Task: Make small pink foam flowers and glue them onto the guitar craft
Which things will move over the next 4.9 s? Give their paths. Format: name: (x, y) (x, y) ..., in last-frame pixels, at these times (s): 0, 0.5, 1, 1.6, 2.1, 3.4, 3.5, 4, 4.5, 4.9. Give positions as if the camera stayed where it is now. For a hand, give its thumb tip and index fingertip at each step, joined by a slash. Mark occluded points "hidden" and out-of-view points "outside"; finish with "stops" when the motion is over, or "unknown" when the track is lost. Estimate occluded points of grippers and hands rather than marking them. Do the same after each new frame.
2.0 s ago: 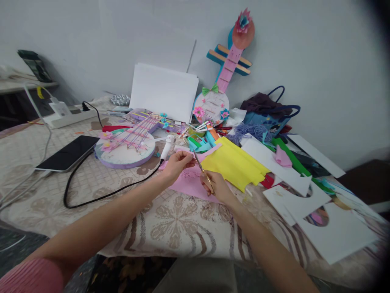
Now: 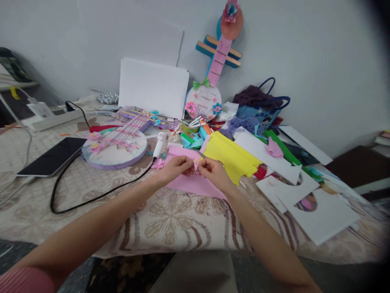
left hand: (196, 164)/(193, 169) (197, 167)/(193, 169) (197, 168)/(193, 170) (195, 168)/(194, 165) (196, 165)/(194, 166) (195, 166)/(193, 164) (196, 167)/(193, 164) (192, 167)/(192, 163) (192, 167)/(192, 163) (189, 169)/(197, 167)

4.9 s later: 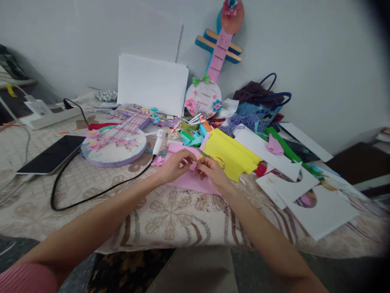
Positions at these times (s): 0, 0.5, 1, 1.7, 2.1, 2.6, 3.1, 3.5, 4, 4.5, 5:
left hand: (189, 166)/(197, 164) (189, 166)/(194, 164) (193, 168)/(194, 167) (195, 167)/(192, 166) (195, 167)/(192, 165) (195, 166)/(193, 161) (195, 166)/(193, 161) (194, 168)/(192, 161) (196, 170)/(193, 163) (196, 166)/(193, 167) (196, 165)/(191, 168)

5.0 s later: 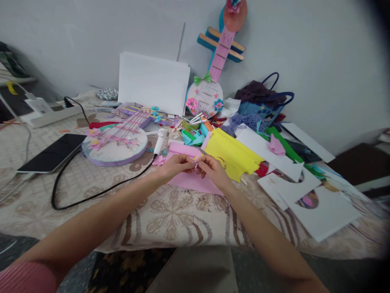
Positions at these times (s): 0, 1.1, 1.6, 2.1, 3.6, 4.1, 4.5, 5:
gold-handled scissors: (214, 157) (214, 157) (214, 157) (214, 157) (214, 157) (210, 158) (213, 149) (205, 159)
right hand: (198, 162)/(198, 165) (197, 166)/(198, 169) (198, 168)/(199, 169) (198, 167)/(200, 168) (196, 169)/(197, 169) (212, 162)/(216, 160) (212, 156)/(214, 155) (198, 168)/(199, 167)

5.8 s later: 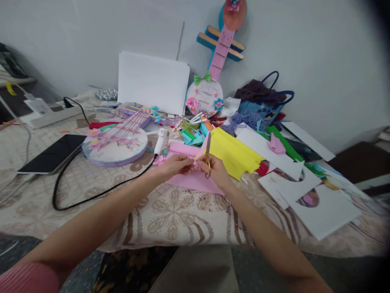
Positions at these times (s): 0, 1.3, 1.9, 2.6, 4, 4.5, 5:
left hand: (197, 162)/(193, 168) (196, 163)/(193, 167) (197, 165)/(193, 168) (197, 166)/(193, 169) (194, 162)/(193, 164) (194, 163)/(195, 161) (194, 165)/(198, 160)

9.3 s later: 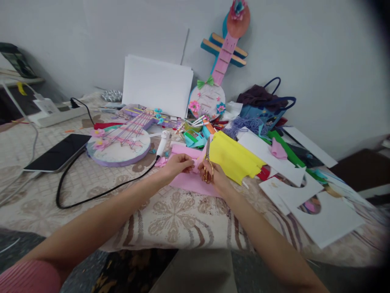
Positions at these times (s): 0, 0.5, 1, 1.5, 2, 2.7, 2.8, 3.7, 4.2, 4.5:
gold-handled scissors: (207, 160) (201, 169) (199, 170) (199, 171) (200, 170) stops
left hand: (196, 162)/(192, 165) (192, 154)/(189, 157) stops
right hand: (203, 161)/(200, 171) (196, 168)/(200, 179) (193, 171)/(199, 181) (194, 172)/(199, 181) (195, 172)/(201, 181) (196, 173)/(201, 181) (196, 172)/(201, 181) (196, 170)/(200, 182) (196, 171)/(202, 181) (196, 172)/(204, 182)

